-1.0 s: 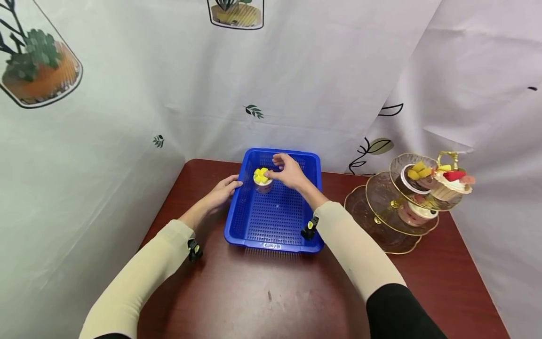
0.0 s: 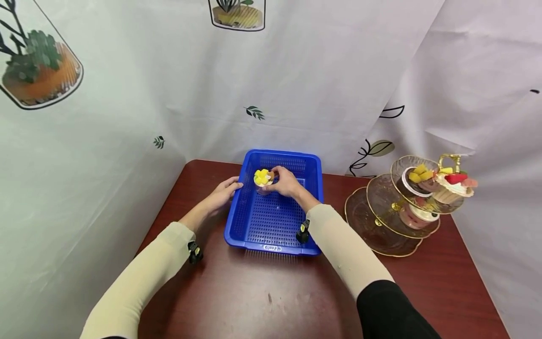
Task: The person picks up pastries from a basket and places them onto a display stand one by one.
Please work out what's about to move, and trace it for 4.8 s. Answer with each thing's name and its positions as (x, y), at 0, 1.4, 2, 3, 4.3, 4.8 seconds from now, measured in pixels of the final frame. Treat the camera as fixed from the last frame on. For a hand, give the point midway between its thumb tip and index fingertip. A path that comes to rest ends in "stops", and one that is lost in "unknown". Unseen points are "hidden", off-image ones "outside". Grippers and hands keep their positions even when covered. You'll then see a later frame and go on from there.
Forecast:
cupcake with yellow fruit topping: (263, 181) (263, 183) (264, 176) (300, 178) (364, 202) (382, 207)
right hand: (263, 180) (261, 183) (261, 176) (300, 178) (369, 206) (385, 212)

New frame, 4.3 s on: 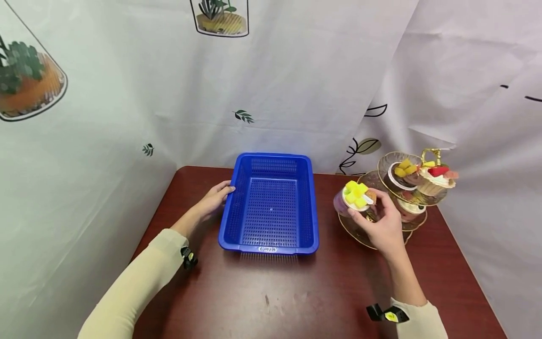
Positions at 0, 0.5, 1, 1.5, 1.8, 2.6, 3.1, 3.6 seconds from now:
cupcake with yellow fruit topping: (353, 199) (371, 202) (377, 203) (381, 201) stops
right hand: (358, 202) (374, 208) (381, 208) (384, 206) stops

